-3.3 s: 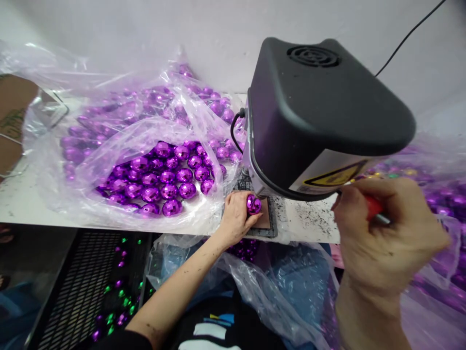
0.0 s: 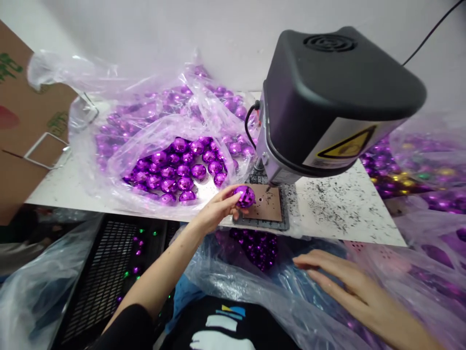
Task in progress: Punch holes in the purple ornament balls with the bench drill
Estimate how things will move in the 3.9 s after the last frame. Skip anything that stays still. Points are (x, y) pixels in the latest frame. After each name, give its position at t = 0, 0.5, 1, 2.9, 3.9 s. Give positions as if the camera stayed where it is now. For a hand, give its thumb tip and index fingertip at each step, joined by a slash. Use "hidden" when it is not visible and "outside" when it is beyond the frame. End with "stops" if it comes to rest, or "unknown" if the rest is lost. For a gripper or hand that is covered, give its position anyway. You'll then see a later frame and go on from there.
drill feed lever with red knob: hidden (389, 113) (389, 113) hidden (370, 103)
small clear plastic bag: hidden hidden hidden (455, 240) outside
purple ornament ball: (245, 197) (261, 197) (264, 195) (264, 197) hidden
left hand: (242, 193)/(246, 186) (267, 201)/(262, 188) (269, 199)/(265, 190) (269, 200)/(264, 189) (253, 258)/(260, 244)
right hand: (308, 273)/(294, 264) (315, 278)/(302, 269) (438, 173)/(427, 140) unknown

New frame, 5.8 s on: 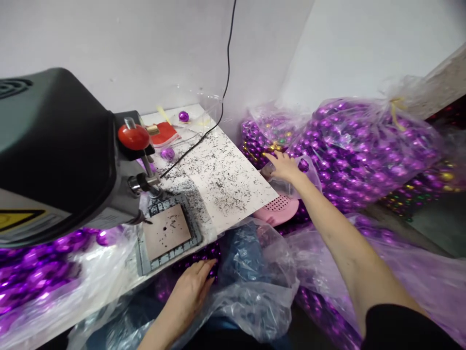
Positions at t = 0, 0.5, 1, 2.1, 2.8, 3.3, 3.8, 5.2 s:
brown thermos bottle: (267, 172) (267, 172) (267, 172) (267, 172) (267, 172) (267, 172) hidden (309, 326)
brown thermos lid: (269, 168) (269, 168) (269, 168) (269, 168) (269, 168) (269, 168) hidden (356, 342)
left hand: (210, 276)/(218, 261) (216, 284)/(223, 269) (215, 288)/(222, 273) (211, 291)/(217, 277) (213, 290)/(222, 277) (214, 289)/(223, 277) (214, 292)/(223, 280) outside/(305, 302)
right hand: (266, 165)/(269, 156) (307, 166)/(306, 166) (283, 198)/(284, 197) unknown

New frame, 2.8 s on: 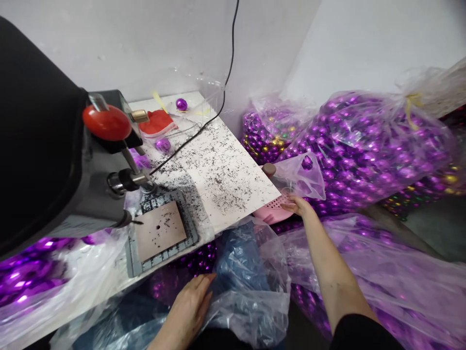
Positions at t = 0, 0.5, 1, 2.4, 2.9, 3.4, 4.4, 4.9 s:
brown thermos bottle: (269, 170) (269, 170) hidden (310, 333) (296, 307) (288, 293) (337, 332) (318, 262)
brown thermos lid: (269, 168) (269, 168) hidden outside (338, 312) (325, 293) hidden (373, 267)
left hand: (209, 290)/(219, 277) (209, 290)/(219, 277) (209, 294)/(219, 280) outside/(306, 309) (299, 342)/(294, 288) (297, 324)/(287, 276) outside/(359, 337) (327, 288)/(321, 250)
right hand: (286, 191)/(283, 193) (284, 171)/(285, 169) unknown

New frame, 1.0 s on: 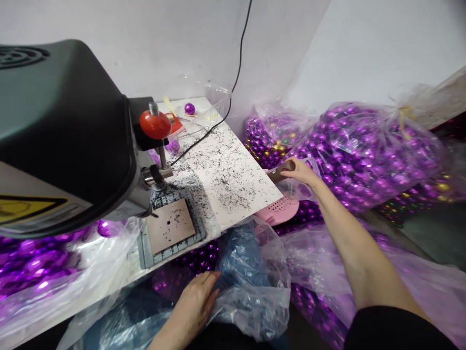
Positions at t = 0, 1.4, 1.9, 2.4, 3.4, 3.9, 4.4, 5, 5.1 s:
brown thermos bottle: hidden (312, 324) (299, 301) (291, 287) (338, 320) (320, 259) (312, 249) (300, 225) (296, 220)
brown thermos lid: hidden (362, 342) (338, 303) (326, 286) hidden (369, 257) (354, 246) (363, 218) (361, 221)
left hand: (215, 288)/(224, 276) outside/(308, 302) (302, 332)/(297, 283) (300, 315)/(290, 271) outside/(358, 324) (328, 282)/(322, 247) (321, 272)/(316, 238) (304, 244)/(296, 219) (302, 239)/(293, 216)

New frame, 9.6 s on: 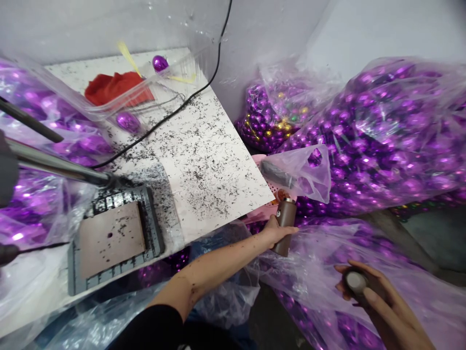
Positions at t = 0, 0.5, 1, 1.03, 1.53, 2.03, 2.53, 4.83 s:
brown thermos bottle: (285, 224) (288, 214) (312, 232) (312, 234) (316, 278) (309, 296) (305, 299) (269, 168)
brown thermos lid: hidden hidden (372, 247) (372, 247) (388, 301) (367, 323) (361, 318) (273, 165)
left hand: (301, 229)/(281, 218) (298, 231)/(282, 209) (313, 257)/(310, 222) (312, 260)/(310, 225) (322, 339)/(318, 273) outside/(312, 292) outside/(307, 298) outside/(116, 331)

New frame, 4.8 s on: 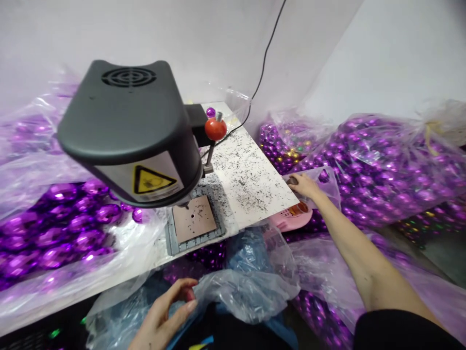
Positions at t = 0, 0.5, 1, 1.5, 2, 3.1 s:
drill feed lever with red knob: (216, 128) (216, 128) (216, 128) (216, 128) (216, 128) (236, 158)
brown thermos bottle: (291, 182) (290, 184) (287, 188) (283, 195) (283, 195) hidden
brown thermos lid: (294, 179) (292, 182) (289, 186) (283, 194) (283, 194) hidden
purple ornament ball: hidden (75, 234) (100, 217) (171, 228) (186, 217) (193, 216)
left hand: (194, 299)/(196, 287) (87, 335)/(88, 345) (113, 223)/(111, 208) (169, 227)/(174, 217) (195, 220)/(183, 208) (201, 219)/(191, 207)

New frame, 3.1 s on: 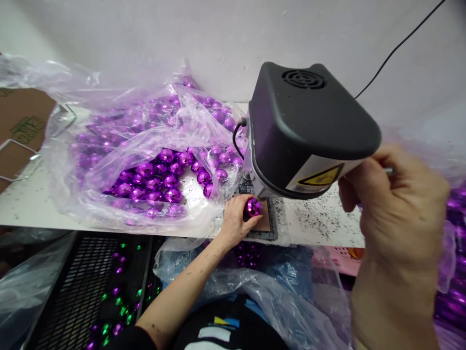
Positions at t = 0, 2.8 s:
drill feed lever with red knob: (373, 171) (381, 164)
left hand: (260, 214)/(254, 199) (215, 191)/(206, 177)
right hand: (350, 155)/(339, 169) (367, 144)/(341, 159)

